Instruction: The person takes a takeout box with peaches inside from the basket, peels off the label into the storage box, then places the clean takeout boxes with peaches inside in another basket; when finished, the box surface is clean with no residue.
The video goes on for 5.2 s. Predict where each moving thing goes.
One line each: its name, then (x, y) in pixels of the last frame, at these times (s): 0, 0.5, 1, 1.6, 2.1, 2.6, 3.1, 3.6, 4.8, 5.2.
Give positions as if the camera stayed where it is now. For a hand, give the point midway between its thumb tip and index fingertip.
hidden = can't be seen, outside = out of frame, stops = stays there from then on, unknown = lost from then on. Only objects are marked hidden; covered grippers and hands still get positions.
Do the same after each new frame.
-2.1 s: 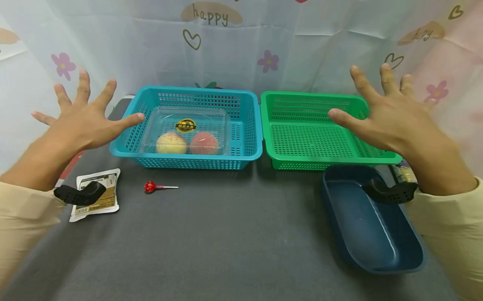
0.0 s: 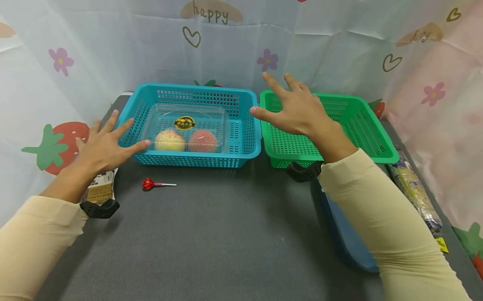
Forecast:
clear plastic takeout box of peaches: (185, 130) (185, 130) (185, 130) (185, 130) (185, 130) (185, 129) (190, 124) (197, 116) (225, 119) (236, 135)
round black and gold label sticker: (185, 123) (185, 123) (185, 123) (185, 123) (185, 123) (185, 123) (188, 118) (197, 106) (228, 105) (239, 122)
right hand: (256, 96) (240, 97) (223, 104) (212, 121) (209, 127) (209, 128) (215, 118) (228, 109) (271, 115) (283, 133)

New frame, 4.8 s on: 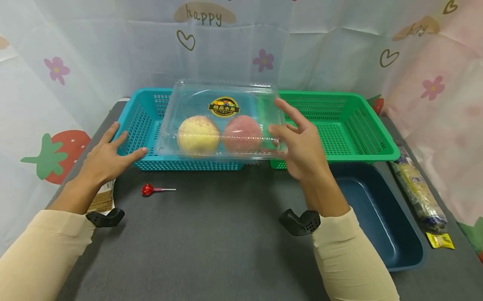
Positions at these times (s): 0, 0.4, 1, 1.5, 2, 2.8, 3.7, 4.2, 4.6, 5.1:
clear plastic takeout box of peaches: (221, 121) (233, 138) (245, 169) (254, 190) (255, 203) (258, 206) stops
round black and gold label sticker: (224, 107) (236, 125) (251, 158) (259, 180) (258, 193) stops
left hand: (140, 141) (140, 140) (139, 141) (139, 141) (139, 140) (140, 139) (154, 139) (176, 151) (192, 165) (213, 179)
right hand: (268, 115) (282, 134) (294, 164) (300, 185) (296, 196) stops

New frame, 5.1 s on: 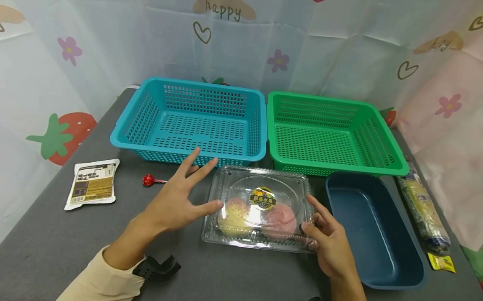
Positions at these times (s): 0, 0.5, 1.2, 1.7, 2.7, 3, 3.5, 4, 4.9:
round black and gold label sticker: (263, 198) (263, 198) (263, 198) (263, 198) (263, 198) (263, 198) (262, 199) (262, 198) (279, 192)
left hand: (217, 177) (226, 185) (230, 190) stops
right hand: (297, 204) (298, 204) (297, 205) (297, 204) (281, 180) (263, 180) (258, 187) (260, 185) (277, 178)

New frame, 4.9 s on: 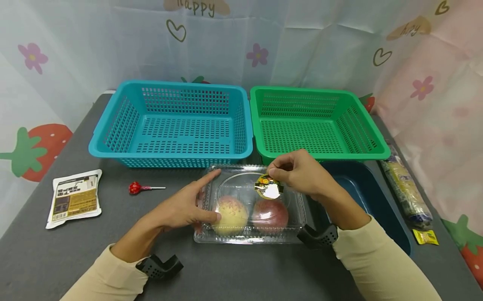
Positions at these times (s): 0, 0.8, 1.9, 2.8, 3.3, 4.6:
round black and gold label sticker: (269, 186) (312, 186) (343, 197) (340, 210) stops
right hand: (265, 173) (302, 173) (331, 184) (327, 196) (329, 191) (361, 149)

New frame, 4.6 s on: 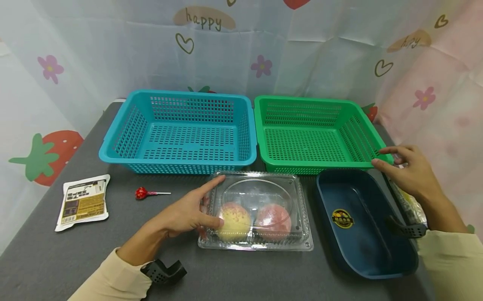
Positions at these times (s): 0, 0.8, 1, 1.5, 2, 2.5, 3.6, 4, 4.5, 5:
clear plastic takeout box of peaches: (256, 212) (256, 211) (257, 212) (262, 215) (274, 200) (311, 145) (323, 125) (316, 135) (315, 137) (317, 140)
left hand: (223, 195) (222, 196) (222, 196) (225, 198) (230, 182) (260, 130) (287, 115) (284, 124) (286, 127) (284, 131)

